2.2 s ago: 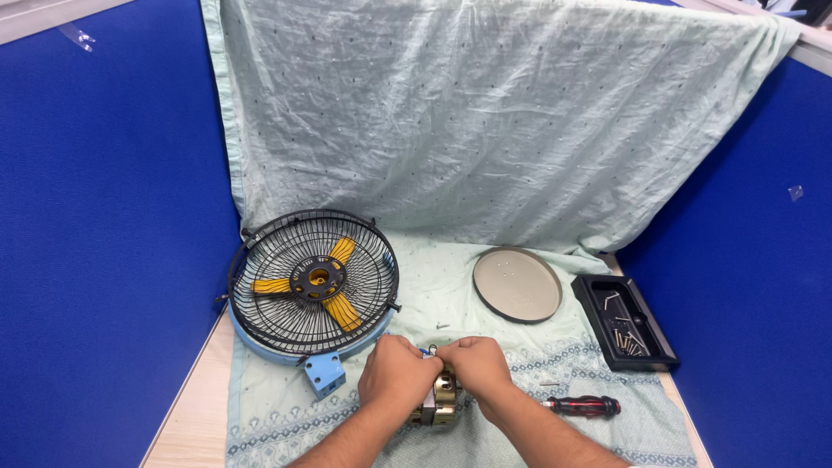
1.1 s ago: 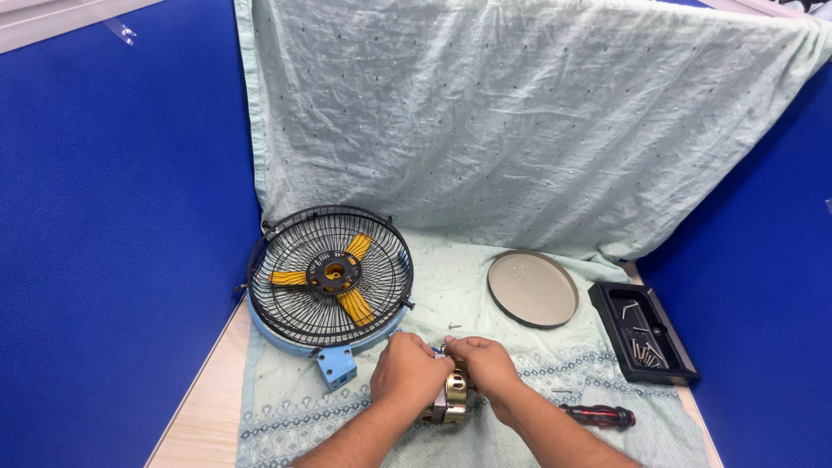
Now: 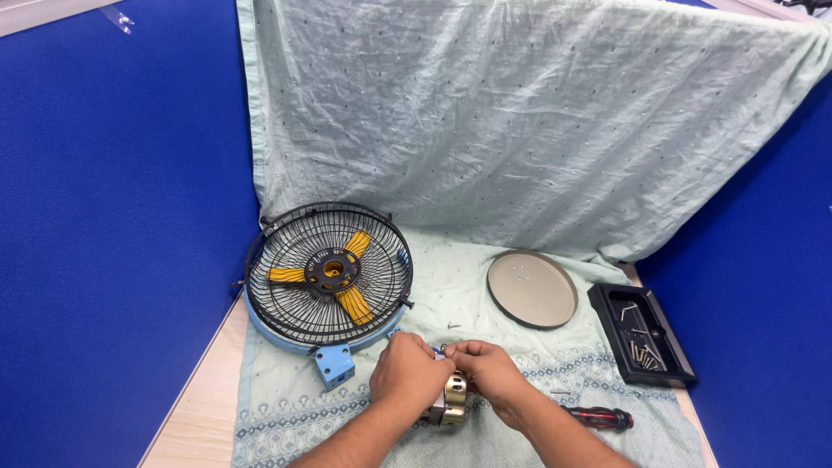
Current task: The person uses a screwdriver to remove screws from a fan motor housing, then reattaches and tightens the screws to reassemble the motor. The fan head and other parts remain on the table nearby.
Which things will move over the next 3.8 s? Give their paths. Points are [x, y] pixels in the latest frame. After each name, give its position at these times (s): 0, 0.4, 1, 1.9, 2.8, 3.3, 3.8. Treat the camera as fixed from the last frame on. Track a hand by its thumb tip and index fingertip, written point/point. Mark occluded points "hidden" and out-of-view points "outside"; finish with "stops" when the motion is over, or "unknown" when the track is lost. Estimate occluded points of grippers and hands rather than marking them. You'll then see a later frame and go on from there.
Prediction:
metal fan motor: [446, 394] [445, 392] [448, 393] [449, 398] [440, 392] [437, 383] [455, 339]
left hand: [448, 366]/[423, 354] [446, 363]/[423, 353] [448, 365]/[425, 357] [451, 370]/[432, 365] [441, 369]/[417, 347] [439, 362]/[422, 355] [420, 289]/[417, 282]
right hand: [451, 352]/[448, 360] [453, 352]/[449, 359] [452, 354]/[447, 356] [445, 349]/[447, 363] [435, 374]/[464, 355] [437, 412]/[451, 341] [479, 365]/[446, 308]

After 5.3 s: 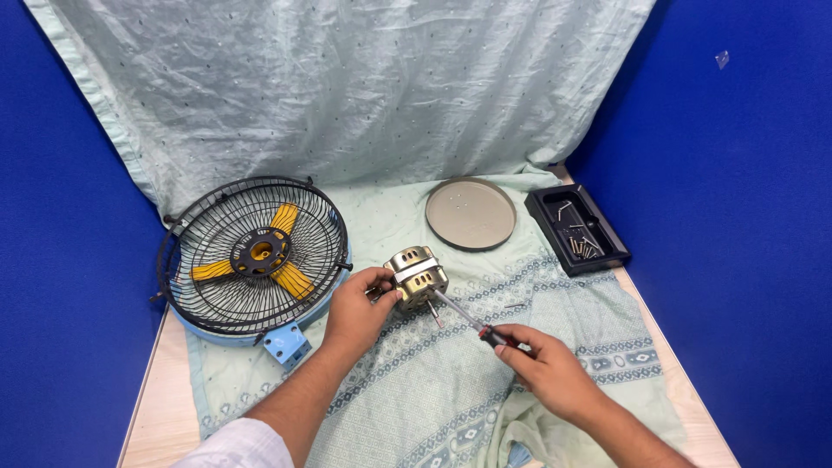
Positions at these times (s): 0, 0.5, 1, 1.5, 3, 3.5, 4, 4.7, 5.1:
red and black screwdriver: [491, 337] [468, 343] [462, 343] [457, 347] [461, 345] [458, 349] [459, 344] [449, 347] [491, 339]
left hand: [399, 297]/[392, 278] [397, 293]/[391, 281] [396, 293]/[390, 282] [396, 295]/[391, 286] [399, 295]/[394, 282] [398, 293]/[396, 281] [398, 291]/[395, 277] [397, 289]/[395, 274] [401, 279]/[396, 265]
right hand: [498, 352]/[490, 336] [470, 361]/[468, 344] [465, 363]/[462, 347] [454, 369]/[469, 361] [461, 363]/[474, 365] [466, 351]/[463, 364] [458, 352]/[462, 376] [448, 353]/[451, 377] [492, 346]/[487, 364]

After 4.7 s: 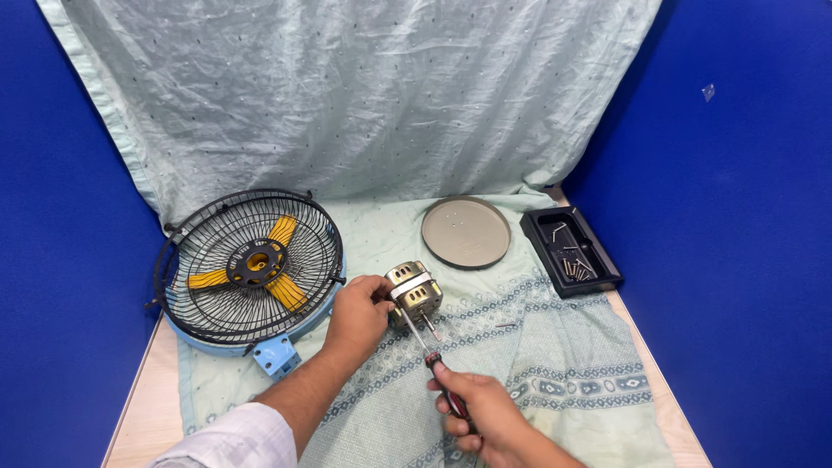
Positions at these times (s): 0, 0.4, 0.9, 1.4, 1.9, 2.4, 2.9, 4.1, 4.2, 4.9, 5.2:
red and black screwdriver: [438, 367] [479, 359] [483, 342] [485, 341] [482, 342] [477, 333] [476, 335] [467, 341] [467, 340] [478, 346] [479, 346]
left hand: [392, 305]/[391, 291] [396, 296]/[392, 282] [426, 290]/[423, 277] stops
right hand: [440, 372]/[442, 396] [483, 368]/[478, 385] [484, 356]/[479, 356] [487, 354]/[480, 353] [485, 353]/[481, 354] [483, 349]/[492, 355] [480, 350]/[485, 362] [488, 343]/[475, 369] [482, 343]/[475, 365] [483, 360]/[488, 372] [496, 344]/[485, 376]

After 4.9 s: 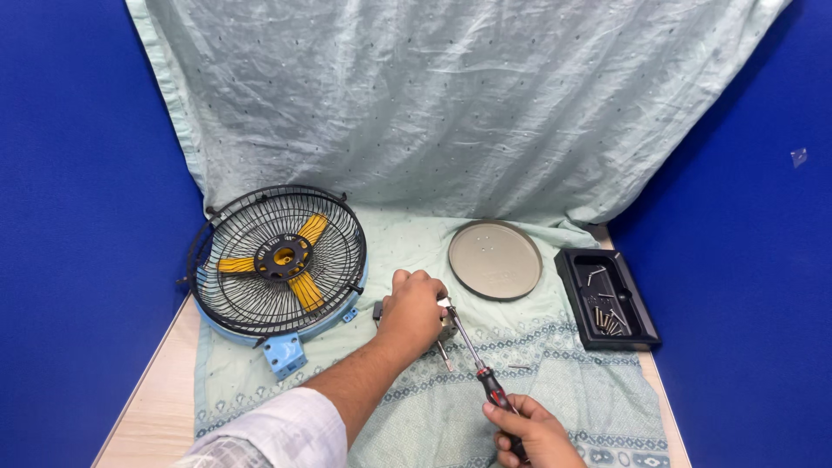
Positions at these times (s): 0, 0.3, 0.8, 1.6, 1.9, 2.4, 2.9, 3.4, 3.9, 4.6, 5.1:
right hand: [491, 398]/[495, 410] [507, 383]/[491, 415] [499, 390]/[487, 414] [479, 396]/[490, 404] [499, 386]/[488, 411] [496, 388]/[483, 411] [492, 391]/[482, 414] [484, 391]/[482, 411] [479, 394]/[489, 407] [483, 391]/[487, 415] [473, 391]/[481, 411]

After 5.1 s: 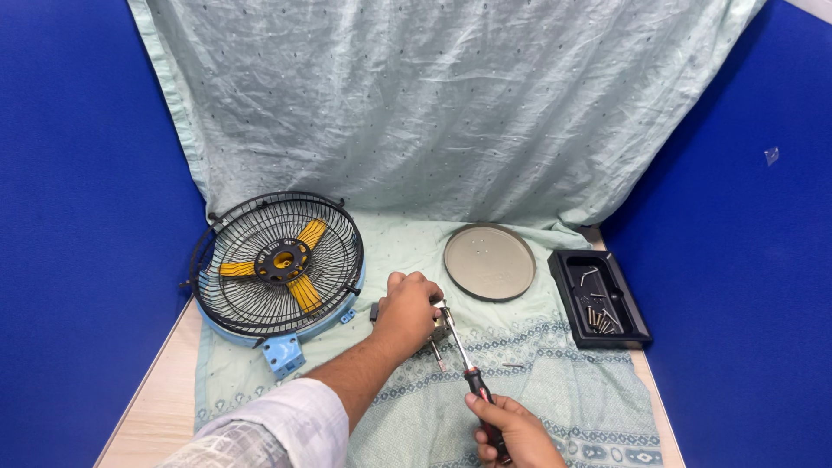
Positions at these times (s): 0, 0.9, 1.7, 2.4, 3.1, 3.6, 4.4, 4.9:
metal fan motor: [426, 320] [426, 321] [427, 316] [426, 317] [426, 308] [427, 333] [391, 299] [451, 333]
red and black screwdriver: [474, 381] [477, 381] [475, 374] [479, 378] [524, 385] [489, 333] [518, 348] [497, 330]
left hand: [437, 315]/[440, 301] [438, 314]/[441, 302] [438, 310]/[439, 299] [437, 312]/[439, 300] [434, 330]/[420, 280] [419, 344]/[407, 302] [380, 302]/[380, 288] [443, 355]/[426, 310]
right hand: [472, 391]/[481, 411] [473, 394]/[474, 412] [486, 377]/[474, 395] [483, 387]/[480, 410] [501, 397]/[509, 402] [451, 343]/[456, 325] [480, 352]/[481, 353] [459, 339]/[466, 323]

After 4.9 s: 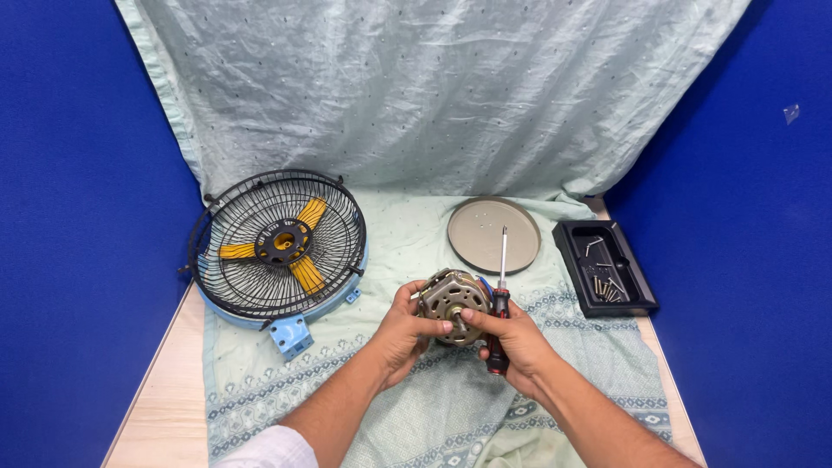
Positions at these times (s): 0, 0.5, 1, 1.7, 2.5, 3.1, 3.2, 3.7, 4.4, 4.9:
metal fan motor: [455, 307] [470, 314] [454, 292] [446, 292] [450, 292] [450, 288] [450, 286] [432, 263] [427, 251] [425, 254]
red and black screwdriver: [502, 302] [511, 309] [486, 283] [505, 341] [494, 347] [489, 341] [488, 340] [467, 303] [456, 299] [452, 301]
left hand: [448, 329]/[429, 285] [464, 339]/[453, 293] [452, 308]/[439, 271] [451, 307]/[432, 273] [451, 308]/[431, 274] [454, 306]/[435, 270] [453, 305]/[435, 268] [430, 276]/[415, 241] [422, 265]/[408, 230] [421, 268]/[405, 233]
right hand: [464, 312]/[470, 296] [476, 337]/[483, 291] [465, 309]/[463, 278] [500, 362]/[504, 339] [501, 374]/[499, 348] [488, 373]/[513, 352] [486, 367]/[506, 356] [466, 327]/[482, 317] [461, 312]/[466, 326] [464, 321]/[466, 330]

